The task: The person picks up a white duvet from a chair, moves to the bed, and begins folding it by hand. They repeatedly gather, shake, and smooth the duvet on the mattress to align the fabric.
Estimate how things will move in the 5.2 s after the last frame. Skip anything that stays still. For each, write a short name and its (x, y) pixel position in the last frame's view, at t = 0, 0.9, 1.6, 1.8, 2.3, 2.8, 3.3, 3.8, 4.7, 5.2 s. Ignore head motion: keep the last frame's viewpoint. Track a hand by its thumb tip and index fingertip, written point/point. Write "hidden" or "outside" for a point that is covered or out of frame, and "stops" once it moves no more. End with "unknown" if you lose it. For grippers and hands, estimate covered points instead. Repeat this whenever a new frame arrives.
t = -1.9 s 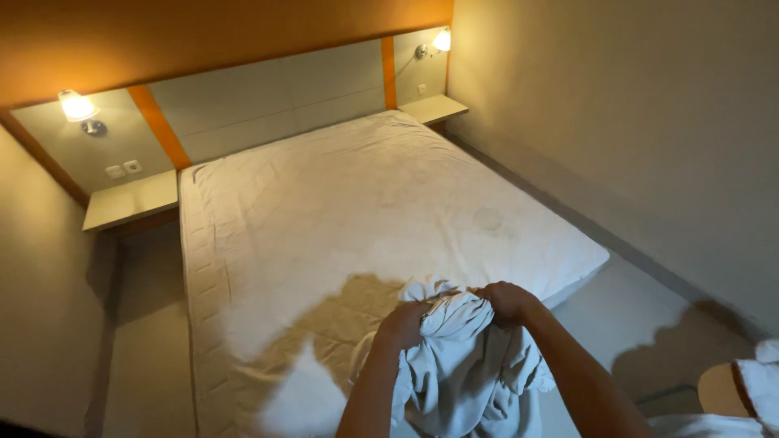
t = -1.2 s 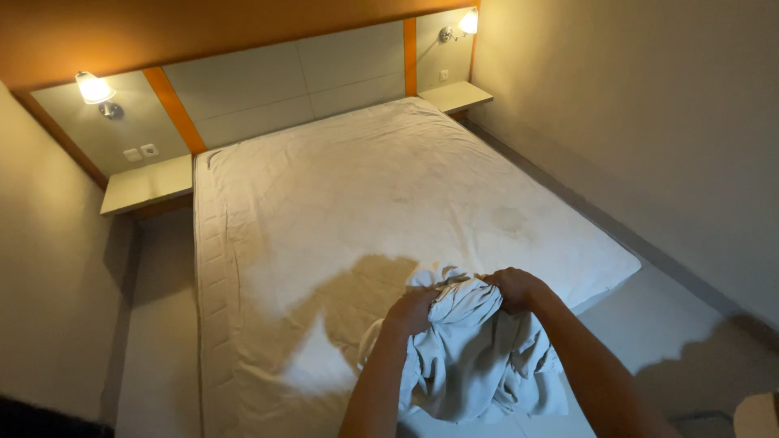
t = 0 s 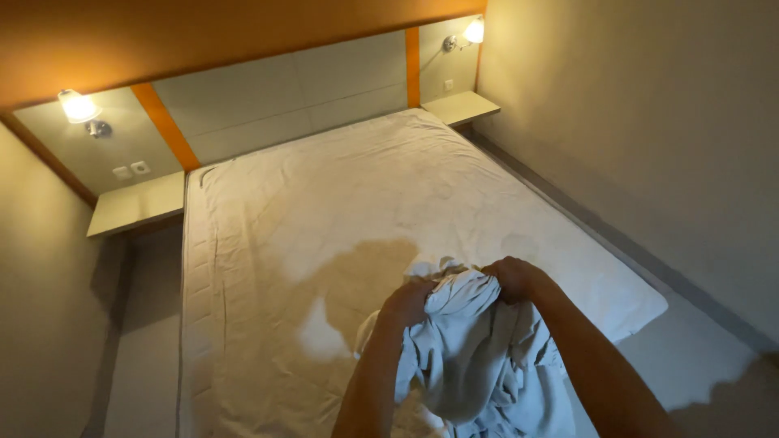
white duvet: (465, 344) (440, 296) (400, 242) (393, 226) (379, 202) (372, 176) (358, 157) (349, 147) (363, 198) (363, 198)
left hand: (425, 312)/(440, 289) (395, 257)/(407, 237) (352, 191)/(361, 180) (346, 173)/(354, 161) (339, 151)/(347, 138) (333, 125)/(339, 113) (317, 117)/(320, 99) (316, 113)/(314, 88) (303, 149)/(301, 133) (305, 153)/(307, 137)
right hand: (492, 296)/(484, 284) (453, 232)/(443, 225) (396, 169)/(390, 167) (389, 154)/(382, 152) (379, 130)/(374, 129) (367, 104)/(360, 102) (354, 90)/(344, 82) (349, 87)/(339, 77) (373, 113)/(365, 102) (400, 124)/(392, 114)

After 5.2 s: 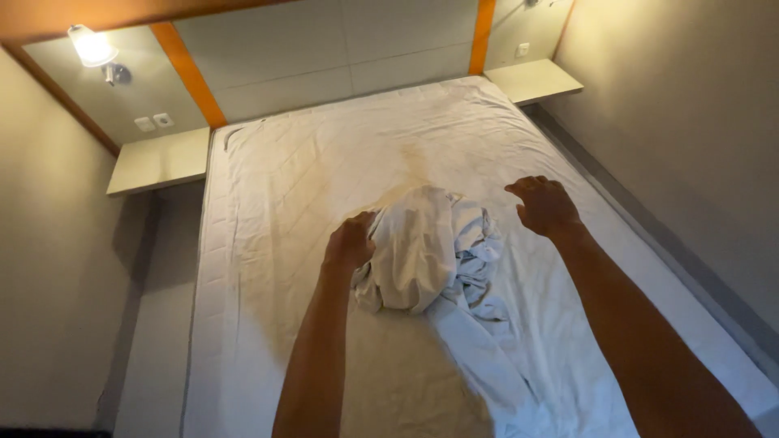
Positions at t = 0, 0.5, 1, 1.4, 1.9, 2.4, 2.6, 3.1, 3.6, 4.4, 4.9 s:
left hand: (368, 240)/(373, 212) (413, 268)/(418, 235) (450, 310)/(452, 274) (496, 378)/(499, 335) (614, 435)/(609, 382) outside/(686, 402) outside/(683, 397) outside/(683, 397) outside/(655, 391) (651, 426)/(637, 382) (650, 437)/(638, 393)
right hand: (518, 209)/(507, 188) (576, 246)/(564, 222) (628, 278)/(615, 251) (699, 339)/(681, 309) (754, 419)/(738, 375) outside/(760, 386) outside/(765, 382) outside/(766, 380) (773, 426)/(758, 380) (773, 426)/(770, 376) (765, 412)/(759, 373)

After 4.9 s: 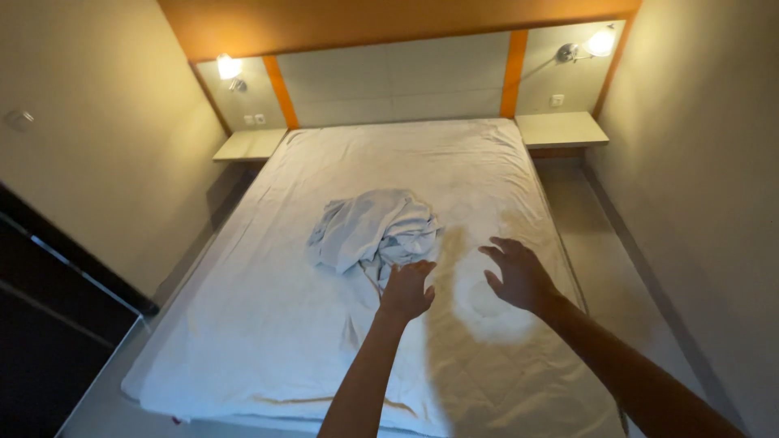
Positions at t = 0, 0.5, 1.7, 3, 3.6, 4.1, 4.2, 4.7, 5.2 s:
left hand: (432, 289)/(432, 264) (431, 287)/(429, 261) (431, 299)/(425, 273) (463, 293)/(449, 272) (460, 290)/(445, 271) (454, 293)/(438, 275) (455, 292)/(439, 274) (451, 296)/(433, 279) (448, 294)/(430, 278)
right hand: (487, 274)/(483, 247) (480, 274)/(476, 249) (489, 277)/(481, 252) (506, 253)/(490, 233) (498, 250)/(484, 230) (487, 247)/(471, 229) stops

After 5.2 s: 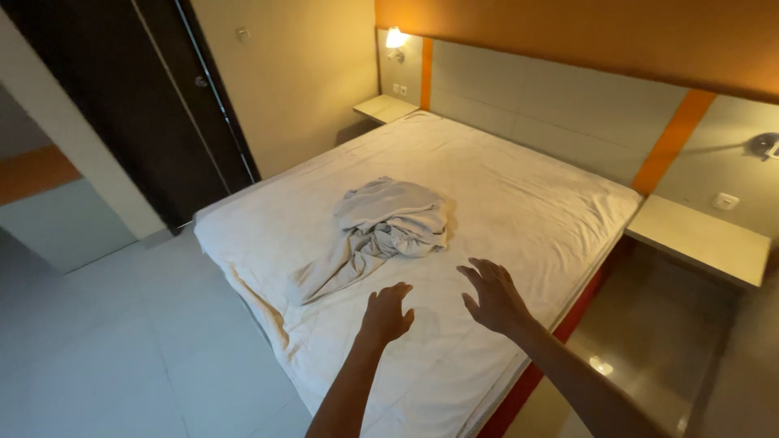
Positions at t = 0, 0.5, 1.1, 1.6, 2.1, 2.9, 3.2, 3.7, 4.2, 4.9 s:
left hand: (411, 313)/(409, 287) (434, 314)/(426, 288) (444, 315)/(433, 290) (448, 316)/(436, 291) (455, 312)/(441, 288) (452, 306)/(438, 283) (454, 310)/(439, 287) (455, 311)/(440, 288) (452, 308)/(436, 287) (438, 312)/(420, 291)
right hand: (465, 296)/(461, 266) (477, 297)/(473, 258) (492, 295)/(484, 257) (502, 293)/(493, 258) (507, 285)/(497, 253) (516, 279)/(505, 249) (518, 283)/(506, 253) (515, 276)/(503, 247) (510, 271)/(497, 244) (504, 267)/(491, 239)

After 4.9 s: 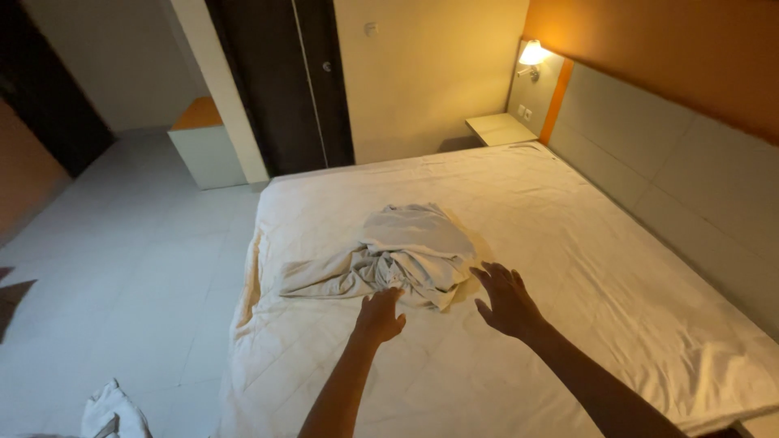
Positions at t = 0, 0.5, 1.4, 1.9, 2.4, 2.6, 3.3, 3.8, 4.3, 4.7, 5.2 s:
white duvet: (407, 254) (407, 254) (407, 254) (407, 254) (407, 254) (407, 254) (384, 229) (382, 235) (385, 242) (383, 244) (379, 259)
left hand: (404, 317)/(399, 290) (403, 315)/(398, 291) (399, 306)/(388, 269) (389, 301)/(376, 270) (386, 312)/(378, 278) (392, 306)/(377, 274) (398, 304)/(389, 274) (394, 314)/(389, 296) (395, 327)/(391, 311) (394, 331)/(391, 317) (401, 327)/(395, 312)
right hand: (476, 303)/(475, 268) (473, 292)/(468, 259) (446, 277)/(442, 248) (423, 271)/(422, 249) (411, 287)/(411, 266) (409, 293)/(411, 271) (405, 294)/(404, 273) (402, 303)/(399, 286) (402, 329)/(400, 311) (400, 333)/(400, 316) (405, 327)/(403, 312)

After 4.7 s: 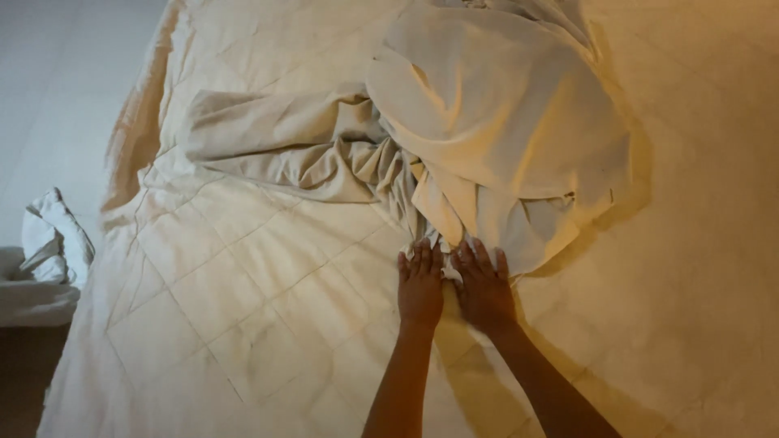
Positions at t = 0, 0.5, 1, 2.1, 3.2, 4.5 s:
white duvet: (469, 136) (478, 141) (497, 160) (427, 60) (423, 81) (450, 105)
left hand: (440, 272)/(435, 245) (458, 273)/(447, 245) (485, 314)/(467, 285) (428, 200)/(425, 168) (428, 222)/(435, 194) (461, 295)/(464, 260)
right hand: (456, 286)/(457, 253) (468, 278)/(465, 249) (488, 314)/(482, 286) (442, 197)/(432, 164) (455, 221)/(442, 200) (490, 285)/(468, 260)

